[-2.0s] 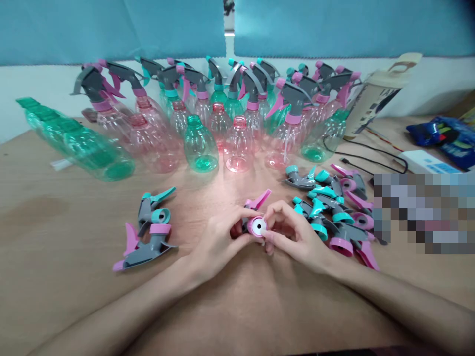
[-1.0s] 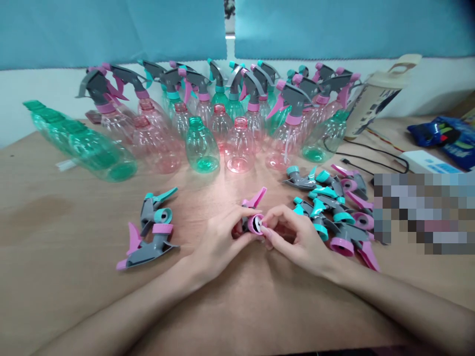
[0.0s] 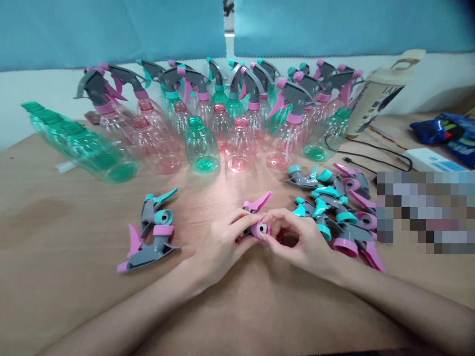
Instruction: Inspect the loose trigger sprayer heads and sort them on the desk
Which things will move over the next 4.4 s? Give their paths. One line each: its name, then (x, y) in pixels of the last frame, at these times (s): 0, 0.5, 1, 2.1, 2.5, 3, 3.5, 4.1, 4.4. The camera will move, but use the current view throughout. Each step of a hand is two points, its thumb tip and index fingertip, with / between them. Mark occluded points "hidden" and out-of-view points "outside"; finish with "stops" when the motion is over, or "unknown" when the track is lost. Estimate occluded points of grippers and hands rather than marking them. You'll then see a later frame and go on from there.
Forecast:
pink and grey trigger sprayer head: (254, 221) (251, 218) (255, 219) (251, 212) (252, 213) (254, 210) (253, 210) (248, 209) (247, 206)
left hand: (259, 235)/(267, 221) (257, 233)/(264, 217) (259, 234)/(270, 217) (257, 229)/(266, 211) (257, 233)/(267, 214) (261, 231)/(268, 211) (256, 230)/(266, 211) (249, 228)/(260, 209) (247, 224)/(258, 206)
right hand: (264, 238)/(262, 227) (267, 232)/(263, 223) (269, 235)/(264, 228) (265, 227)/(262, 223) (265, 228)/(260, 225) (267, 223)/(265, 225) (268, 223)/(263, 223) (265, 224)/(257, 230) (256, 221)/(260, 233)

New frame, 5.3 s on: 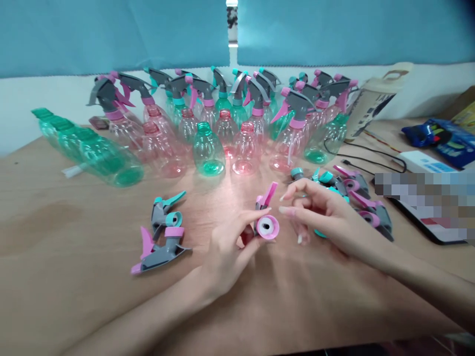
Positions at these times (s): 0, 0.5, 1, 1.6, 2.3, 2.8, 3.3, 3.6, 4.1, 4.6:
pink and grey trigger sprayer head: (262, 218) (184, 209) (187, 213) stops
teal and grey trigger sprayer head: (320, 213) (320, 213) (320, 213) (320, 213) (318, 215) (277, 216) (258, 223) (253, 219) (247, 226) (248, 226)
left hand: (269, 236)/(272, 215) (195, 226)/(204, 208) unknown
right hand: (284, 208)/(286, 204) (274, 222)/(272, 206) (333, 234)/(325, 225) (358, 225)/(349, 219) (330, 218)/(317, 224) (288, 231)/(281, 221) (269, 245)/(258, 228) (272, 234)/(263, 216) (266, 256)/(255, 229) (265, 247)/(254, 228)

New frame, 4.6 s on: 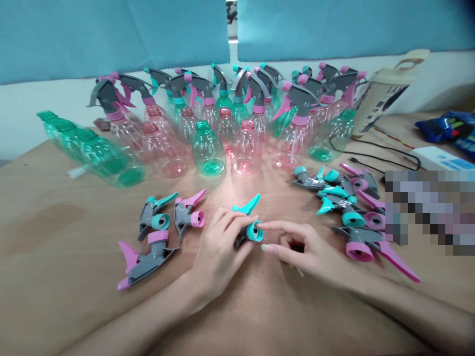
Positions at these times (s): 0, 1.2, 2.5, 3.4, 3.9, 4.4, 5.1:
teal and grey trigger sprayer head: (248, 227) (255, 229) (250, 232) (252, 234) (257, 239) (257, 238) (244, 223)
left hand: (251, 237)/(259, 224) (262, 244)/(268, 234) (258, 246)/(266, 232) (259, 248)/(267, 232) (270, 259)/(274, 237) (268, 256)/(272, 236) (250, 236)/(259, 218)
right hand: (265, 250)/(254, 229) (268, 249)/(263, 239) (269, 251)/(265, 248) (272, 238)/(273, 249) (269, 246)/(277, 246) (268, 246)/(283, 245) (265, 232)/(259, 231)

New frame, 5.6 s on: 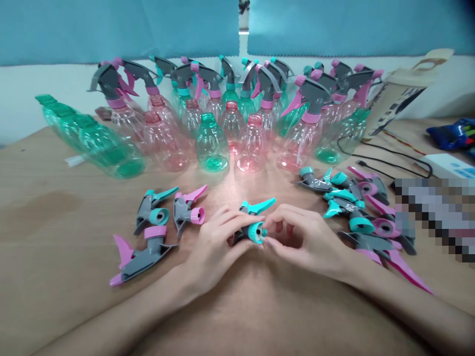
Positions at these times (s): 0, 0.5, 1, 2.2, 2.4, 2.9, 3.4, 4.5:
teal and grey trigger sprayer head: (249, 225) (249, 226) (247, 226) (247, 229) (249, 229) (250, 225) (247, 226) (214, 233)
teal and grey trigger sprayer head: (148, 210) (148, 210) (148, 210) (148, 210) (148, 210) (148, 210) (148, 210) (137, 221)
left hand: (256, 240)/(266, 223) (256, 241)/(265, 226) (256, 239)/(259, 224) (253, 239)/(260, 227) (254, 238)/(259, 225) (252, 238)/(261, 222) (256, 238)/(262, 224) (147, 248)/(143, 214)
right hand: (271, 242)/(268, 236) (266, 242)/(263, 237) (264, 238)/(259, 232) (263, 239)/(259, 235) (264, 241)/(255, 234) (262, 250)/(258, 232) (262, 258)/(256, 234) (192, 287)/(197, 223)

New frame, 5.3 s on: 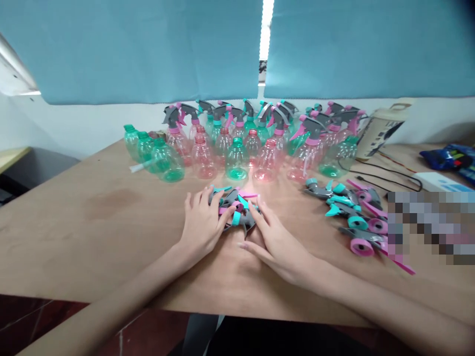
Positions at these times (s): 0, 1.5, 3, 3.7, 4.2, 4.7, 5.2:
pink and grey trigger sprayer head: (370, 243) (316, 248) (286, 217) (282, 215) (287, 219) (287, 221) (291, 223)
left hand: (233, 208)/(226, 193) (321, 252)/(331, 250) (300, 228)/(302, 211) (294, 222)/(296, 209) (292, 226)/(300, 212) (297, 229)/(303, 218) (304, 233)/(306, 221)
right hand: (242, 244)/(247, 202) (329, 227)/(322, 220) (318, 199)/(313, 200) (299, 223)/(294, 212) (296, 230)/(296, 216) (303, 223)/(300, 222) (307, 218)/(304, 225)

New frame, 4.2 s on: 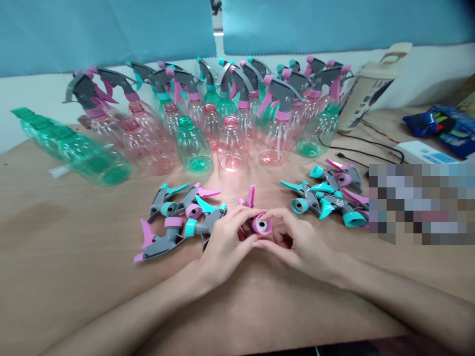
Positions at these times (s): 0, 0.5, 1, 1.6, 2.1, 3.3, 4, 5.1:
left hand: (259, 233)/(267, 216) (264, 237)/(271, 223) (271, 242)/(274, 227) (266, 237)/(270, 221) (265, 235)/(268, 220) (264, 237)/(271, 222) (263, 236)/(273, 225) (262, 232)/(267, 214)
right hand: (260, 243)/(261, 223) (269, 233)/(267, 231) (274, 225)/(271, 233) (282, 222)/(275, 226) (273, 234)/(271, 234) (277, 237)/(272, 233) (271, 237)/(266, 230) (271, 229)/(267, 223)

